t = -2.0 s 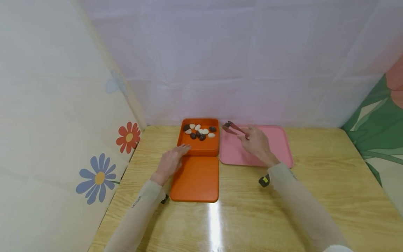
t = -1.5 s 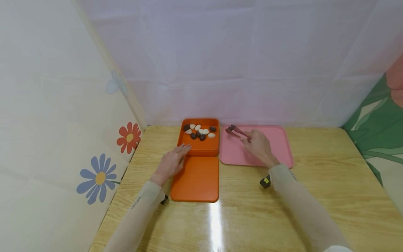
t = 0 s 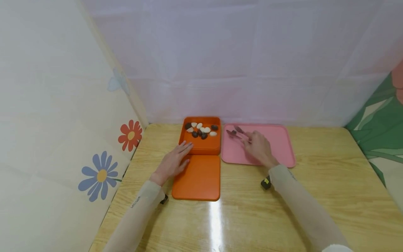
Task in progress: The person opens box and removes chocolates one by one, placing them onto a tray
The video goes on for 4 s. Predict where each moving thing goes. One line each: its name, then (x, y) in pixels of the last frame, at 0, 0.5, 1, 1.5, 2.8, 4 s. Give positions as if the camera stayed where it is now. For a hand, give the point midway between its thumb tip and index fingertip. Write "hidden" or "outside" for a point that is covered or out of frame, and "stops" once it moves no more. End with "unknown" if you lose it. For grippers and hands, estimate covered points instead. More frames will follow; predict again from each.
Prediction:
small metal tongs: (240, 135) (234, 130) (225, 126) (217, 128) (211, 134) (210, 136)
right hand: (236, 137) (228, 132) (220, 129) (214, 130) (209, 142) (207, 143)

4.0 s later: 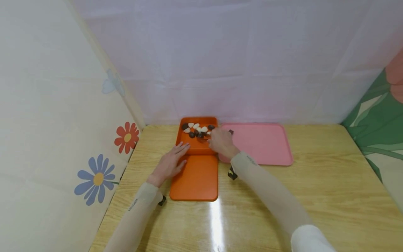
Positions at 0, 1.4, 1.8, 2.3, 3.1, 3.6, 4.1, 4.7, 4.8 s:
small metal tongs: (207, 136) (217, 124) (226, 123) (236, 124) (248, 130) stops
oval dark chocolate: (201, 136) (212, 120) (219, 119) (229, 121) (240, 127) (240, 130) stops
right hand: (204, 143) (214, 128) (222, 127) (232, 127) (243, 134) (243, 137) stops

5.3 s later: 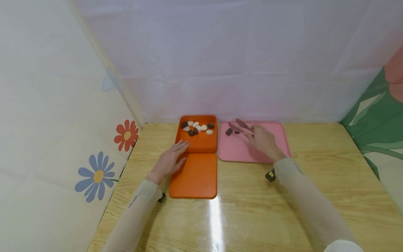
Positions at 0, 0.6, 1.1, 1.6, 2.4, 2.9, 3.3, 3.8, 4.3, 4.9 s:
small metal tongs: (242, 127) (235, 125) (228, 123) (220, 124) (209, 128) (206, 129) (202, 131) stops
right hand: (240, 134) (233, 128) (223, 126) (216, 129) (206, 131) (202, 132) (199, 132) (198, 137) stops

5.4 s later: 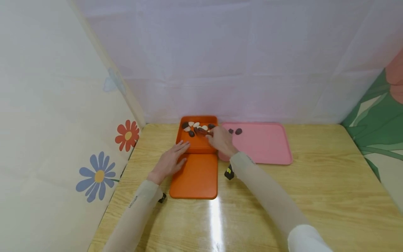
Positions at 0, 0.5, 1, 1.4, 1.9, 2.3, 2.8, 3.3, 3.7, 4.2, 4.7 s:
small metal tongs: (203, 132) (206, 130) (211, 130) (214, 130) (217, 131) (223, 133) (229, 136) (234, 140) (238, 142) stops
square dark chocolate: (197, 130) (198, 128) (202, 127) (204, 127) (207, 127) (212, 128) (217, 129) (222, 134) (226, 136) (229, 139) (229, 140)
right hand: (201, 138) (201, 134) (206, 133) (210, 132) (215, 135) (222, 137) (228, 139) (234, 142) (238, 146) (241, 147) (241, 148)

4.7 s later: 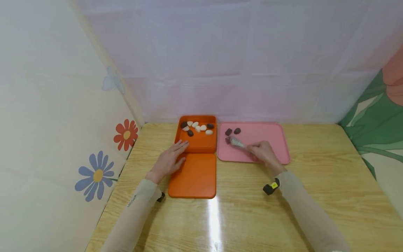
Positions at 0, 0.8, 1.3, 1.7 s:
small metal tongs: (239, 143) (238, 137) (230, 129) (224, 123)
right hand: (240, 147) (237, 141) (227, 131) (220, 126)

